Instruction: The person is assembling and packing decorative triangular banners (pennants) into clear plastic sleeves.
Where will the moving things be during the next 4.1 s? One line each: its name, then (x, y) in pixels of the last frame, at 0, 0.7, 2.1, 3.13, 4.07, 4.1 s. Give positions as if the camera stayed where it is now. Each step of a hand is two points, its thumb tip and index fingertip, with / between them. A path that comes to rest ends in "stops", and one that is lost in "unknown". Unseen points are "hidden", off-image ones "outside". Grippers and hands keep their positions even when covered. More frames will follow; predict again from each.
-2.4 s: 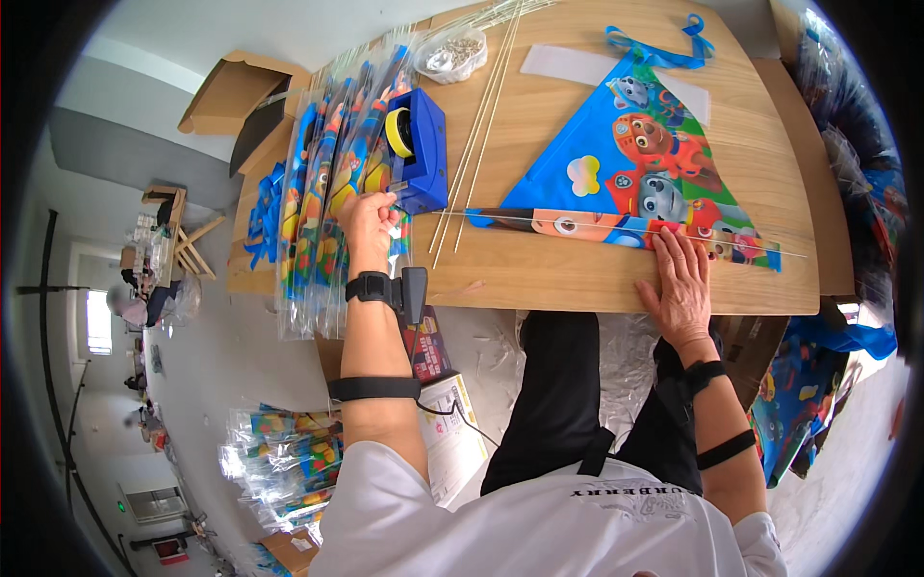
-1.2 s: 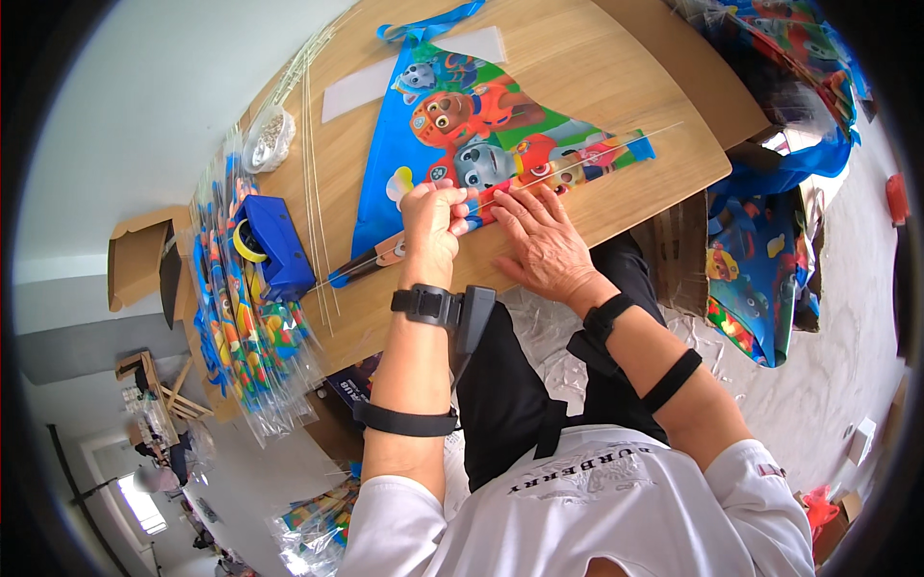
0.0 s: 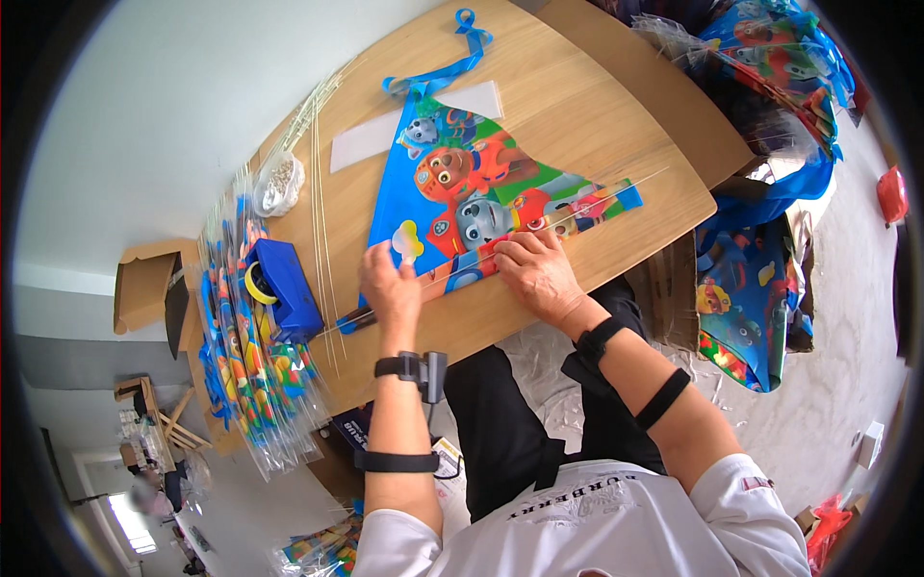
blue cartoon-printed triangular pennant with rods and ribbons: (469, 199) (473, 241) (503, 247) (504, 235) stops
left hand: (404, 261)/(385, 241) (387, 315)/(385, 305) (408, 324)/(419, 295) (529, 273)/(500, 231) (530, 281)/(499, 240) (530, 281)/(499, 240)
right hand: (505, 269)/(500, 258) (524, 286)/(519, 268) (547, 263)/(549, 218) (575, 240)/(576, 208) (627, 129)/(625, 117) (626, 132)/(625, 121)

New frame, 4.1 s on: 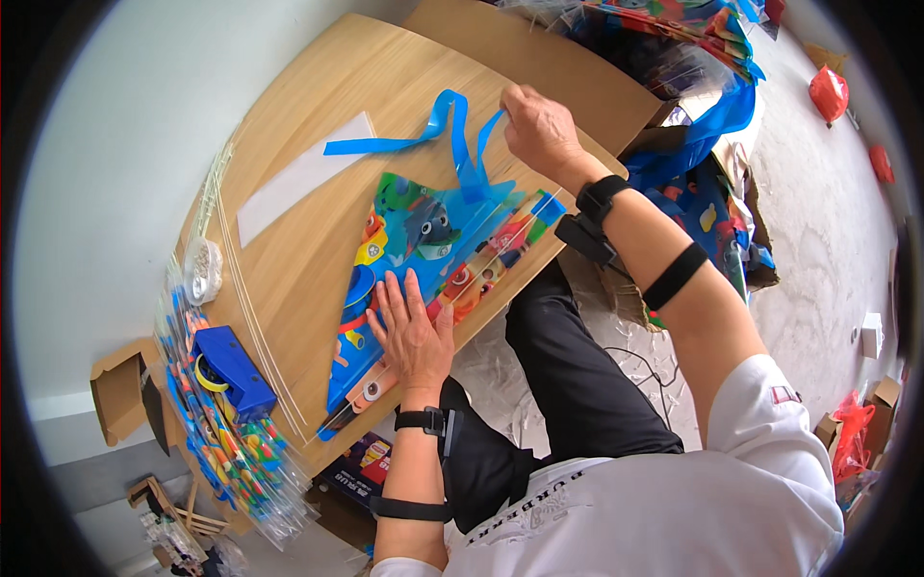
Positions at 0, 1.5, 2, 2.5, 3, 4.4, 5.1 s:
blue cartoon-printed triangular pennant with rods and ribbons: (422, 263) (423, 256) (397, 242) (423, 262) (424, 263) (417, 277) (414, 273)
left hand: (449, 303)/(407, 272) (445, 299)/(407, 266) (470, 160)/(456, 148) (346, 370)/(350, 363) (421, 217)/(405, 200) (351, 337)/(348, 340) (367, 333)/(357, 334)
right hand: (510, 119)/(507, 107) (466, 257)/(464, 207) (472, 268)/(458, 212) (473, 255)/(476, 206) (467, 259)/(467, 209) (473, 250)/(476, 188) (395, 364)/(374, 327)

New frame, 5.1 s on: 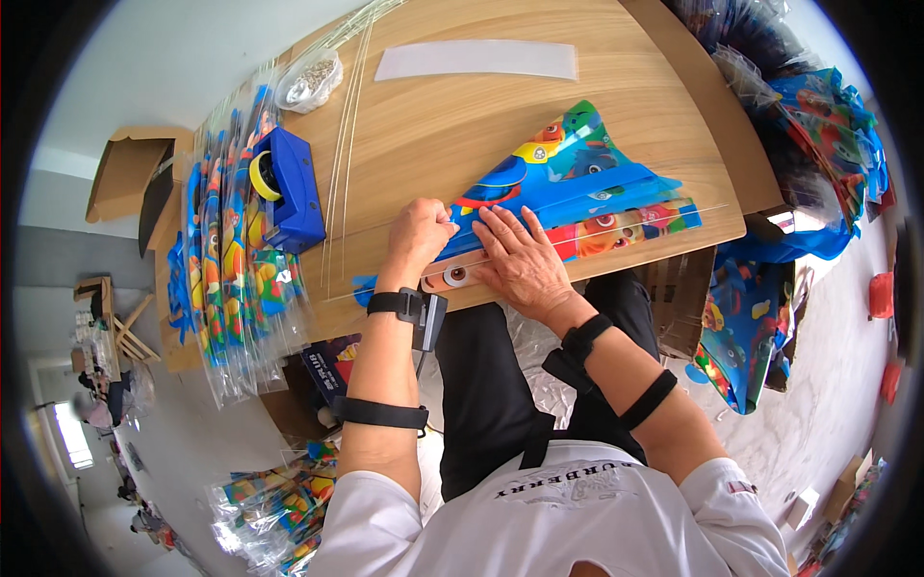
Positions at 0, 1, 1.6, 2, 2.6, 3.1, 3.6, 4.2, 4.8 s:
blue cartoon-printed triangular pennant with rods and ribbons: (541, 202) (540, 204) (542, 211) (546, 208) (539, 190) (545, 187) (533, 195) (520, 204) (469, 109)
left hand: (455, 231)/(443, 227) (463, 181)/(447, 223) (469, 204)/(457, 224) (477, 277)/(466, 232) (466, 220)/(460, 204) (456, 221)/(456, 205) (451, 209)/(444, 204) (412, 204)/(395, 212) (467, 231)/(474, 230)
right hand: (477, 272)/(479, 226) (471, 290)/(467, 235) (560, 240)/(597, 187) (601, 242)/(599, 191) (581, 184)/(596, 182) (602, 198)/(600, 172) (581, 166)/(544, 134) (610, 196)/(608, 177) (468, 230)/(461, 228)

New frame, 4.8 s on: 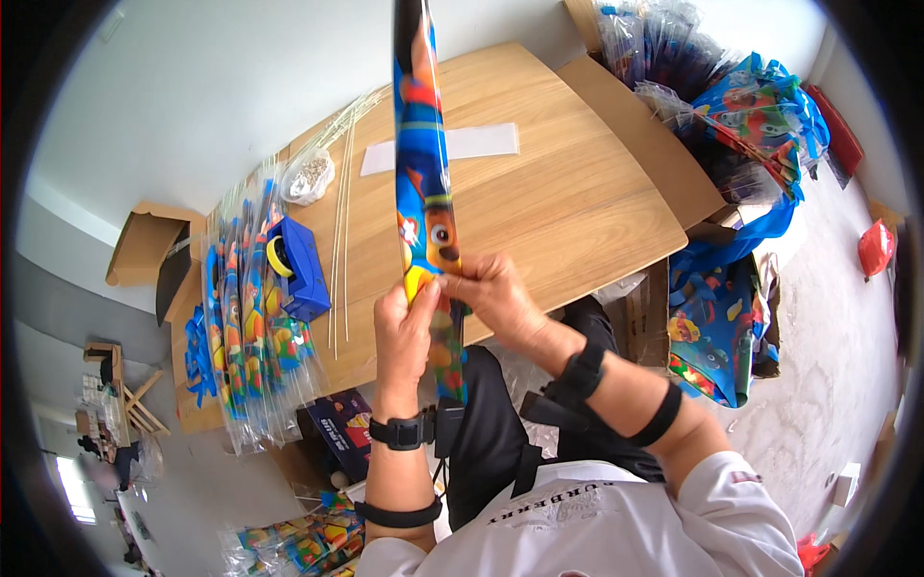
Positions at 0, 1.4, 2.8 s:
blue cartoon-printed triangular pennant with rods and ribbons: (424, 195) (420, 292) (405, 378)
clear plastic sleeve: hidden (483, 115) (562, 215)
left hand: (433, 281)/(440, 282) (422, 354)/(423, 358) (379, 466)/(375, 466)
right hand: (433, 279)/(430, 280) (510, 126)/(510, 130) (498, 254)/(508, 217)

